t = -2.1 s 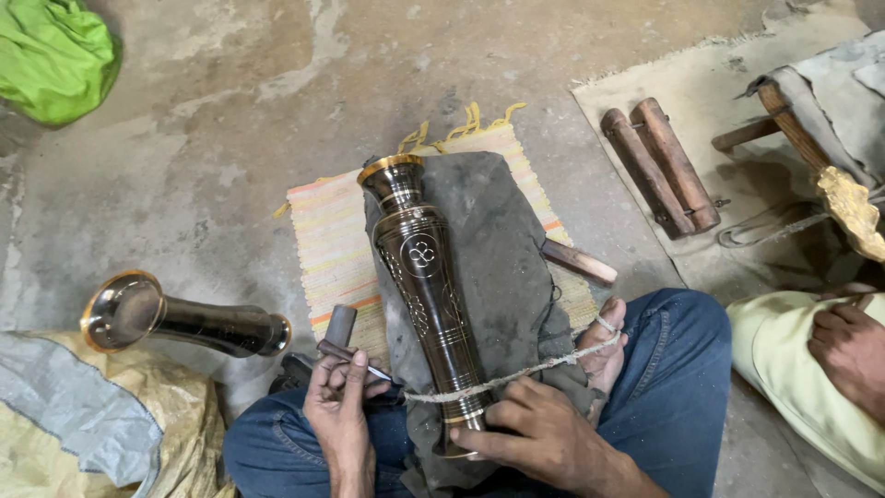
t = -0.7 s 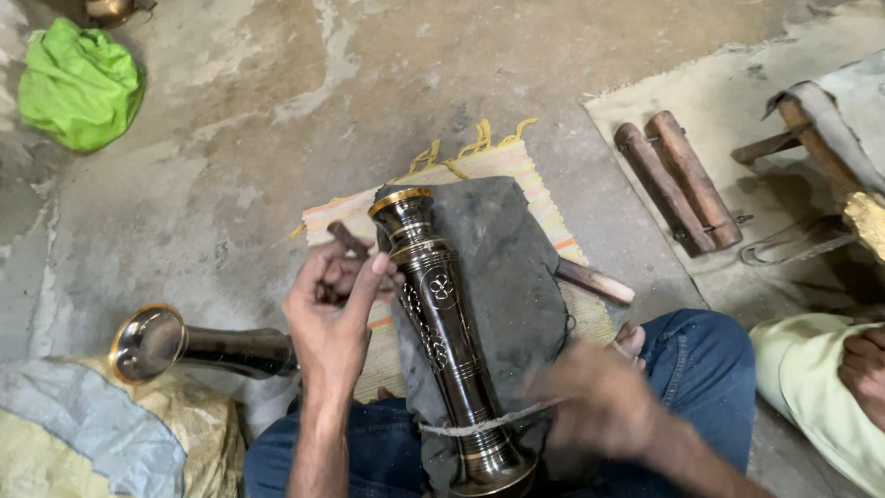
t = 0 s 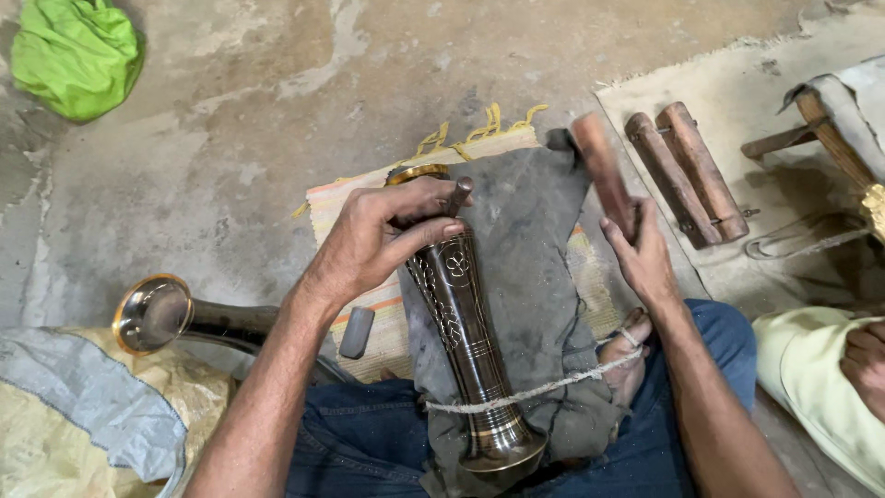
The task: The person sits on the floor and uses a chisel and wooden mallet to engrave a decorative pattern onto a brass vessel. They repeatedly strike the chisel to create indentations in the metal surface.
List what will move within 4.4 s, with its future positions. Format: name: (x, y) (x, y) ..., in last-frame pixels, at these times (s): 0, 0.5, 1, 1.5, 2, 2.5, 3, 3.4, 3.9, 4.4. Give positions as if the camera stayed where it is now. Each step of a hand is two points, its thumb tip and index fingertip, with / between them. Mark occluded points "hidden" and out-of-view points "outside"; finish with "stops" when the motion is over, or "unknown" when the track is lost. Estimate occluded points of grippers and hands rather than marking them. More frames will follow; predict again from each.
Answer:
small metal chisel: (452, 202) (462, 225) (419, 202) (384, 226) (425, 212) (472, 213) (483, 229) (482, 241) (474, 243) (431, 209)
wooden stick mallet: (608, 187) (578, 220) (530, 131) (452, 113) (472, 145) (573, 220) (602, 244) (596, 244) (583, 244) (533, 132)
left hand: (452, 232)/(454, 191) (462, 242)/(469, 206) (429, 218)/(412, 186) (399, 227)/(377, 214) (433, 225)/(412, 189) (471, 236)/(474, 195) (476, 247)/(488, 210) (470, 258)/(485, 223) (459, 264)/(478, 228) (429, 230)/(414, 191)
right hand: (606, 225)/(629, 213) (581, 225)/(589, 184) (540, 152)/(539, 133) (448, 101)/(428, 94) (478, 159)/(462, 110) (575, 231)/(591, 209) (577, 256)/(588, 240) (585, 259)/(597, 235) (592, 239)/(600, 227) (535, 160)/(545, 129)

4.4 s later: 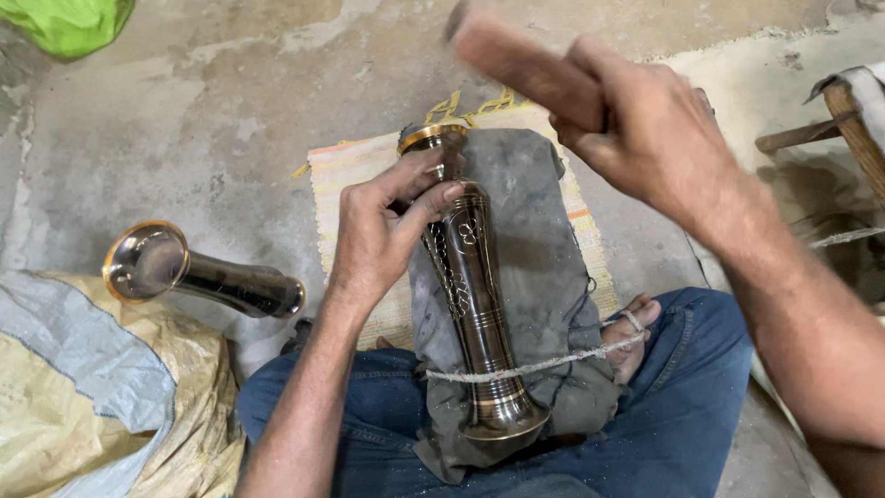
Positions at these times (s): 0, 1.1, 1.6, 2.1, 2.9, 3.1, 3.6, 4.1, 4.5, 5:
small metal chisel: (454, 172) (458, 177) (496, 218) (451, 179) (409, 188) (397, 195) (419, 178) (472, 194) (457, 197) (415, 196)
wooden stick mallet: (574, 94) (574, 143) (617, 231) (622, 139) (506, 65) (482, 64) (505, 64) (603, 187) (576, 164) (530, 95)
left hand: (450, 193)/(437, 151) (459, 203)/(454, 162) (480, 238)/(501, 203) (453, 208)/(451, 162) (421, 195)/(404, 165) (410, 199)/(394, 180) (433, 198)/(420, 163) (467, 217)/(472, 173) (452, 215)/(452, 173) (428, 208)/(414, 178)
right hand: (570, 126)/(585, 93) (576, 146)/(587, 121) (608, 228)/(631, 217) (591, 162)/(611, 140) (499, 89)/(498, 65) (471, 76)/(464, 59) (499, 99)/(506, 58) (607, 195)/(619, 175) (579, 164)/(586, 143) (510, 96)/(504, 76)

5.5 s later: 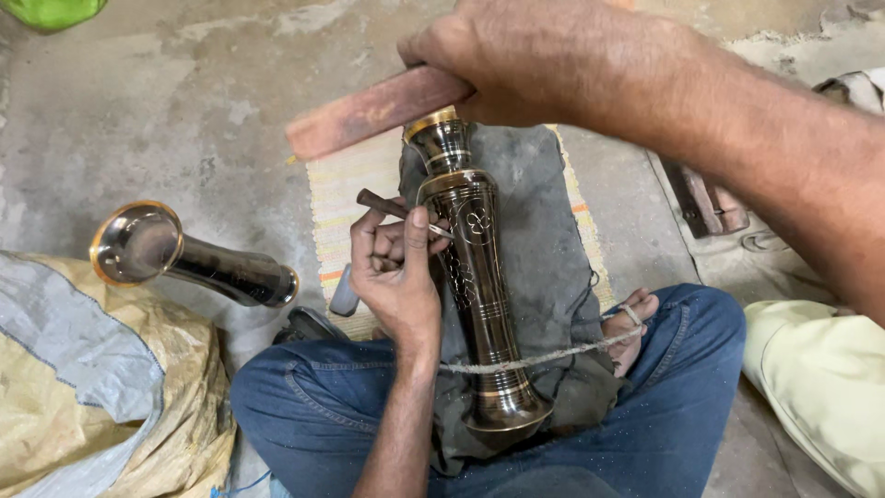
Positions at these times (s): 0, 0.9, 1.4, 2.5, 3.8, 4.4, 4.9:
small metal chisel: (405, 214) (463, 189) (500, 219) (401, 167) (470, 140) (513, 160) (522, 195)
wooden stick mallet: (463, 76) (599, 153) (620, 208) (502, 177) (595, 85) (616, 158) (595, 218)
left hand: (419, 216)/(402, 204) (469, 213)/(463, 173) (486, 244)/(498, 206) (420, 174)/(405, 154) (481, 160)/(463, 130) (512, 186)/(515, 138) (513, 213)/(524, 178)
right hand: (463, 96)/(457, 75) (600, 151)/(612, 132) (619, 219)/(629, 195) (467, 216)/(470, 128) (585, 100)/(591, 68) (586, 190)/(608, 167) (587, 223)/(608, 206)

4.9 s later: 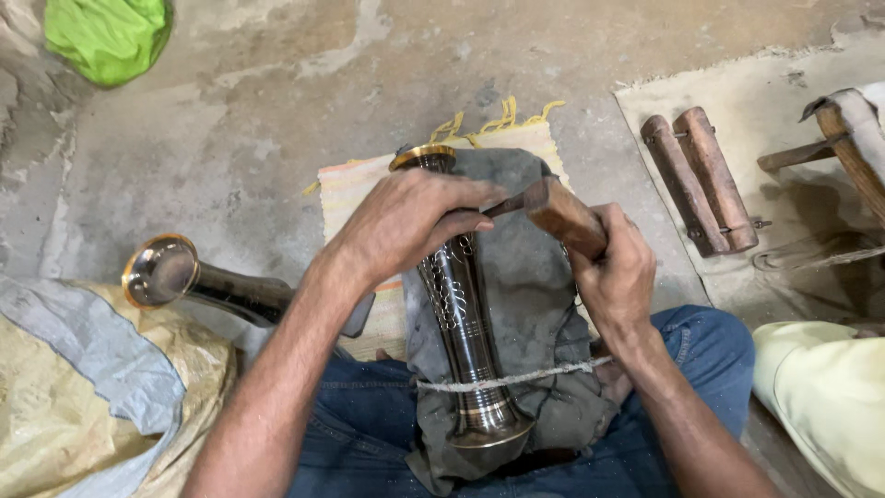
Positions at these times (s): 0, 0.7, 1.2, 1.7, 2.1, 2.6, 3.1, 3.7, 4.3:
small metal chisel: (495, 210) (431, 167) (411, 184) (431, 167) (461, 173) (459, 177) (442, 169) (411, 173) (388, 205)
wooden stick mallet: (581, 228) (521, 96) (509, 82) (524, 85) (568, 151) (562, 166) (567, 180) (525, 106) (447, 95)
left hand: (487, 228)/(498, 194) (439, 185)/(423, 148) (424, 185)/(402, 165) (439, 191)/(423, 154) (463, 199)/(457, 160) (459, 204)/(450, 165) (444, 197)/(446, 156) (423, 185)/(406, 156) (401, 201)/(375, 193)
right hand: (574, 234)/(592, 216) (522, 112)/(519, 83) (488, 85)/(478, 62) (526, 116)/(529, 80) (556, 181)/(570, 157) (561, 184)/(572, 159) (558, 190)/(567, 170) (518, 108)/(510, 83) (446, 87)/(430, 79)

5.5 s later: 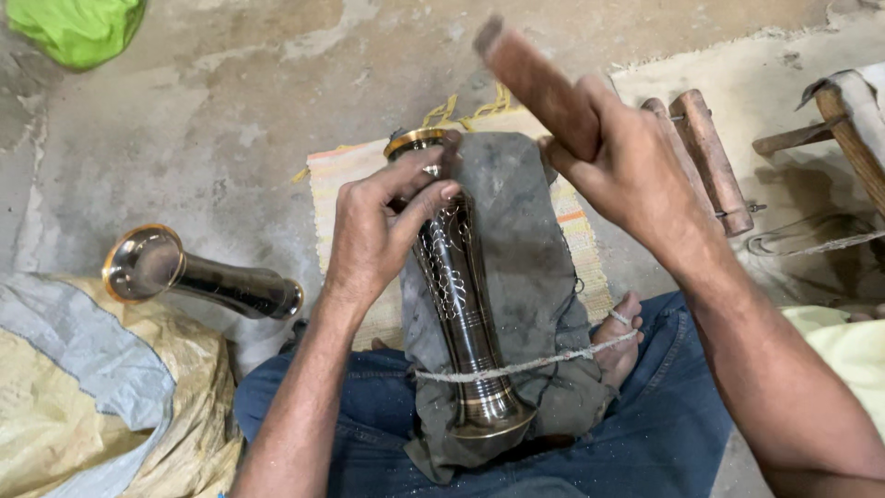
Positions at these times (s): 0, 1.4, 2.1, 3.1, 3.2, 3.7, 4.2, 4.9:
small metal chisel: (448, 163) (402, 234) (389, 256) (433, 201) (439, 199) (433, 196) (397, 220) (403, 215)
wooden stick mallet: (578, 122) (504, 183) (457, 181) (541, 152) (550, 153) (550, 139) (465, 97) (427, 122)
left hand: (449, 191)/(438, 149) (417, 242)/(402, 222) (402, 257)/(394, 243) (441, 219)/(432, 180) (447, 221)/(441, 183) (442, 226)/(431, 188) (415, 226)/(397, 206) (418, 223)/(393, 203)
right hand: (557, 157)/(572, 129) (473, 217)/(497, 168) (416, 229)/(443, 127) (526, 188)/(532, 139) (548, 182)/(534, 126) (556, 155)/(559, 123) (472, 104)/(447, 87) (434, 123)/(406, 102)

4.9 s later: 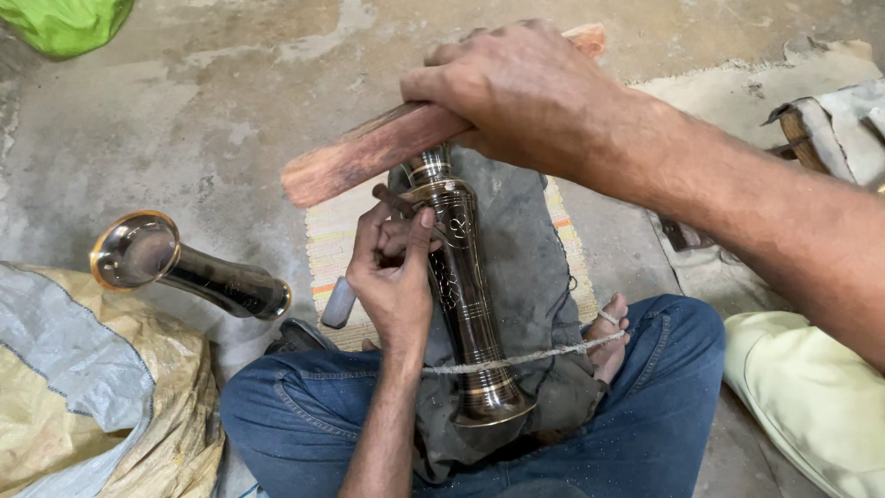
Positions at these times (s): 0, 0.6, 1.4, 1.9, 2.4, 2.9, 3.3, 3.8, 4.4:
dark engraved brass vase: (460, 278) (460, 278) (460, 278) (460, 278) (467, 293) (471, 281) (476, 290) (483, 284) (483, 284)
small metal chisel: (411, 212) (452, 196) (492, 213) (483, 218) (411, 272) (384, 274) (425, 190) (516, 169) (486, 159)
wooden stick mallet: (445, 119) (560, 144) (612, 193) (586, 228) (471, 182) (474, 166) (498, 187) (594, 207) (582, 166)
left hand: (425, 219)/(401, 200) (459, 217)/(446, 184) (484, 238)/(488, 202) (473, 235)/(478, 198) (416, 268)/(410, 250) (392, 273)/(385, 257) (440, 201)/(424, 174) (511, 195)/(516, 158) (489, 186)/(480, 144)
right hand: (451, 121)/(428, 99) (561, 162)/(562, 145) (590, 217)/(606, 196) (575, 235)/(596, 211) (427, 228)/(454, 137) (435, 216)/(457, 116) (474, 185)/(488, 134) (587, 240)/(603, 195) (590, 194)/(600, 165)

